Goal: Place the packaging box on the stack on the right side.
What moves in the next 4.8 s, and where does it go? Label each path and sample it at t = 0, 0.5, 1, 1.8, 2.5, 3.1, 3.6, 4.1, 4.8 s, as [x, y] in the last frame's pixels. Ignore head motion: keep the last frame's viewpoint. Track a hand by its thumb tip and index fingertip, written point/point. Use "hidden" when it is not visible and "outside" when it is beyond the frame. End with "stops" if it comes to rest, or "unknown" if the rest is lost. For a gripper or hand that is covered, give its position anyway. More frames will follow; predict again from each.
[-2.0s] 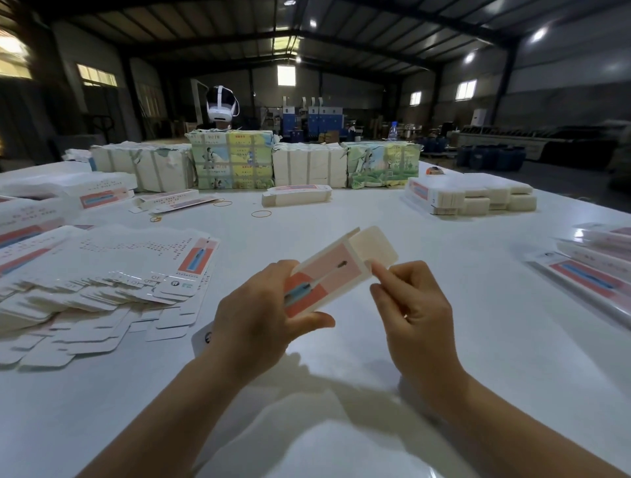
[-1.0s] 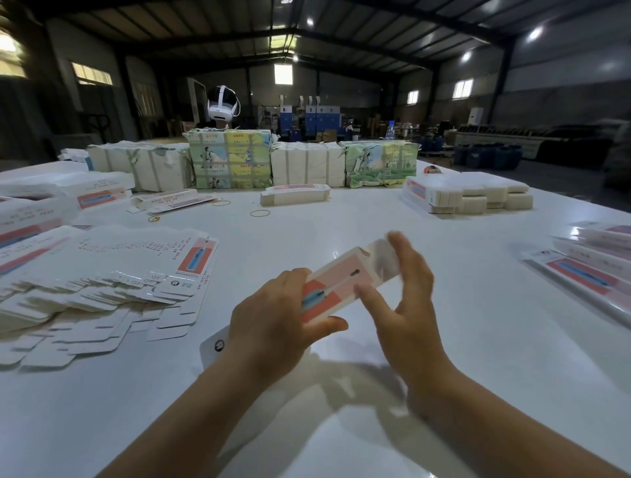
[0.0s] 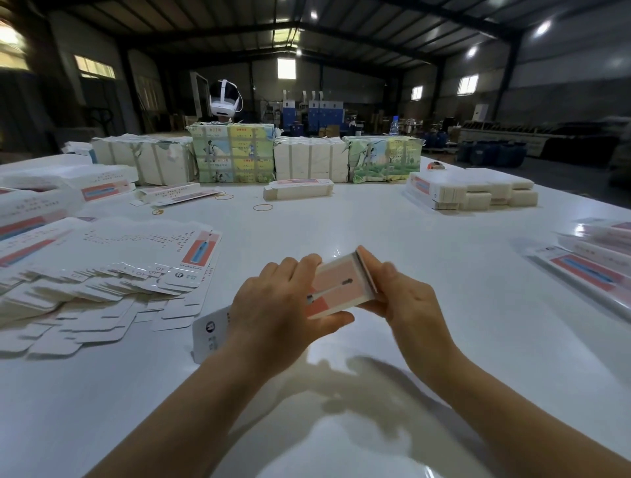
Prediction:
white and pink toothbrush box: [294, 304] [296, 301] [303, 298] [304, 302] [296, 313] [297, 325] outside outside outside
left hand: [348, 315]/[314, 264] [353, 316]/[320, 266] [351, 309]/[319, 256] [357, 312]/[322, 259] [348, 318]/[317, 274] [337, 353]/[333, 308] unknown
right hand: [374, 264]/[342, 260] [369, 274]/[361, 246] [382, 281]/[368, 242] [381, 272]/[376, 241] [345, 299]/[362, 240] [325, 337]/[316, 279] [627, 218]/[624, 203] [533, 219]/[524, 201] [355, 307]/[345, 303]

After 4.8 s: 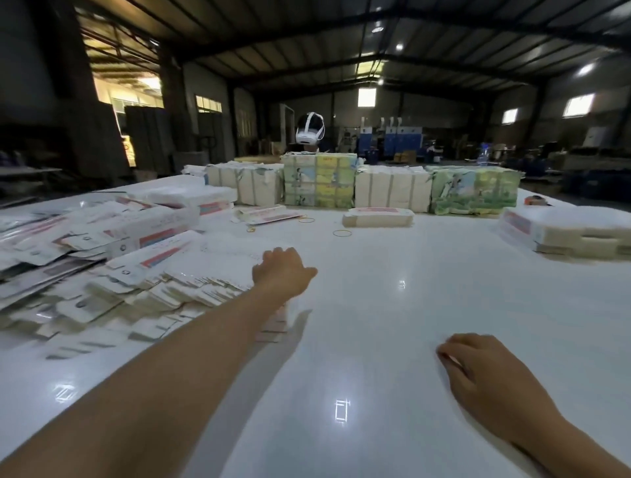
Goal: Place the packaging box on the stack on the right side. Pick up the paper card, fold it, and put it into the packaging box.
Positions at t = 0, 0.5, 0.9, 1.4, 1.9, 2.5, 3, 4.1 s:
white and pink toothbrush box: [279, 267] [275, 264] [375, 290] [402, 355] [406, 339] [389, 355] [384, 330] [382, 351]
left hand: [314, 267]/[291, 261] [269, 264]/[255, 261] [354, 276]/[356, 269] [377, 340]/[384, 322] [486, 382]/[431, 294] [433, 411]/[417, 342] [440, 353]/[401, 310] [458, 371]/[415, 314]
right hand: [444, 354]/[432, 347] [447, 361]/[436, 356] [450, 352]/[432, 341] [522, 314]/[482, 323] [482, 330]/[445, 320] [469, 374]/[448, 354] [509, 327]/[501, 298] [455, 356]/[458, 301]

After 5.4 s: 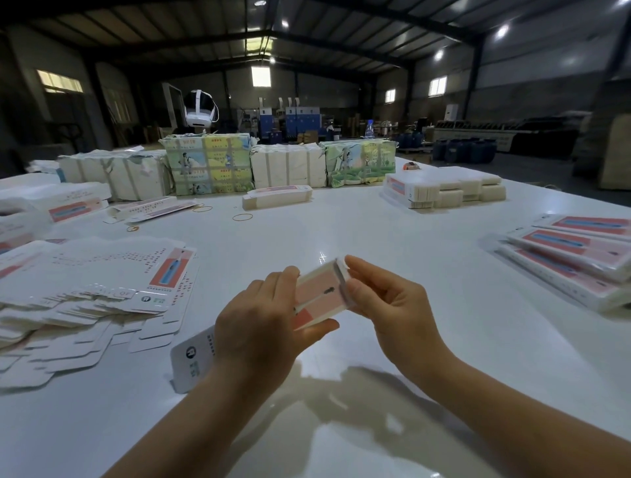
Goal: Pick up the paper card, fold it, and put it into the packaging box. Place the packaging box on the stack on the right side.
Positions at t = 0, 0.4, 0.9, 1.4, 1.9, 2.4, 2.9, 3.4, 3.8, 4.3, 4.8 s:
white and pink toothbrush box: [268, 320] [270, 317] [266, 314] [262, 321] [251, 322] [404, 211] [608, 238] [499, 263] stops
white and pink toothbrush box: [163, 271] [163, 271] [163, 271] [163, 271] [163, 271] [163, 271] [163, 271] [163, 271] [163, 271] [154, 264] [288, 284]
left hand: [331, 329]/[291, 282] [334, 319]/[293, 277] [329, 312]/[286, 275] [319, 318]/[276, 285] [317, 335]/[294, 287] [291, 311]/[278, 279] [304, 318]/[290, 320] [291, 319]/[294, 316] [182, 262]/[134, 258] [135, 257]/[117, 258] [264, 272]/[263, 273]
right hand: [350, 279]/[343, 256] [352, 278]/[340, 257] [342, 288]/[341, 247] [328, 318]/[326, 263] [317, 334]/[319, 254] [434, 225]/[428, 203] [607, 248]/[606, 220] [326, 307]/[326, 309] [325, 302]/[317, 300] [327, 307]/[320, 306] [345, 290]/[332, 283]

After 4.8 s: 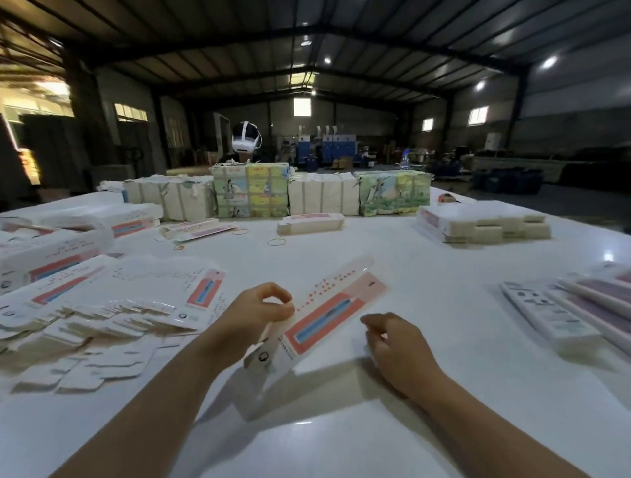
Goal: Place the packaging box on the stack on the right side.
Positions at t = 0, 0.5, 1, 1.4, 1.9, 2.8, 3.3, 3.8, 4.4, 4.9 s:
white and pink toothbrush box: [315, 317] [314, 344] [304, 337] [304, 344] [281, 332] [281, 353] [286, 352] [285, 358] [291, 348] [287, 356]
left hand: [294, 305]/[293, 305] [296, 319]/[295, 323] [368, 359]/[329, 291] [363, 369]/[336, 306] [337, 333]/[304, 294] [352, 357]/[327, 314] [354, 353]/[327, 314] [361, 347]/[325, 316] [357, 354]/[317, 312] [354, 341]/[313, 314]
right hand: [371, 330]/[359, 320] [384, 301]/[368, 309] [365, 319]/[347, 308] [357, 345]/[344, 334] [392, 304]/[390, 304] [358, 333]/[364, 280] [353, 320]/[377, 269] [359, 327]/[347, 299] [365, 304]/[354, 294] [368, 326]/[340, 320]

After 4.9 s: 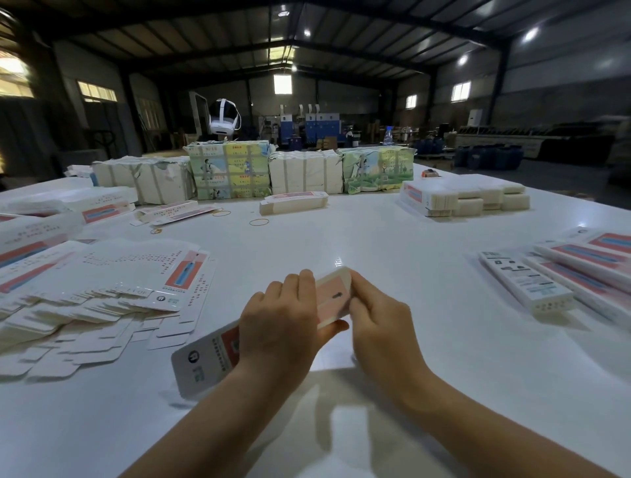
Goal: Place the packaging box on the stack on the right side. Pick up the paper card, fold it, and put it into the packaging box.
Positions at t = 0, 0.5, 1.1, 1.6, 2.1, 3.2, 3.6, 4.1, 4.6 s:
white and pink toothbrush box: [271, 328] [269, 328] [265, 324] [554, 202] [599, 240] stops
white and pink toothbrush box: [178, 273] [178, 273] [178, 273] hidden hidden [183, 262] [252, 248] [296, 324] [284, 308]
left hand: [340, 311]/[297, 287] [344, 315]/[306, 270] [339, 340]/[324, 293] unknown
right hand: [353, 295]/[325, 290] [346, 289]/[323, 280] [327, 324]/[322, 265] [587, 212]/[598, 197] [536, 223]/[522, 238] [339, 318]/[341, 319] [345, 313]/[339, 315] [386, 268]/[359, 286] [363, 276]/[331, 281]

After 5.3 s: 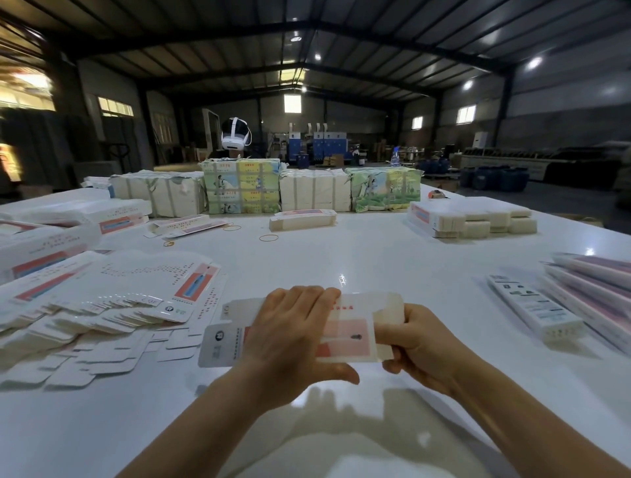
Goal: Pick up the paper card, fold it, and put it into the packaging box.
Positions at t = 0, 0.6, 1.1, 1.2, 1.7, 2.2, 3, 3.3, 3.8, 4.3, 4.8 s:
white and pink toothbrush box: [304, 330] [322, 323] [321, 329] [319, 334] [305, 330] [296, 349] [299, 324] [297, 328] [302, 337] [298, 338] [307, 336]
left hand: [365, 364]/[335, 298] [389, 356]/[355, 276] [382, 366]/[346, 288] [381, 376]/[349, 298] [361, 361]/[344, 298] [359, 386]/[345, 313] [346, 331]/[324, 299] [346, 331]/[322, 301] [357, 344]/[336, 307] [361, 333]/[334, 299] [364, 331]/[338, 293]
right hand: [359, 338]/[345, 326] [385, 306]/[344, 297] [373, 327]/[357, 305] [378, 339]/[366, 320] [377, 329]/[363, 313] [358, 369]/[351, 317] [373, 308]/[400, 260] [378, 306]/[373, 297] [371, 323]/[380, 267] [365, 322]/[371, 275] [377, 322]/[377, 314]

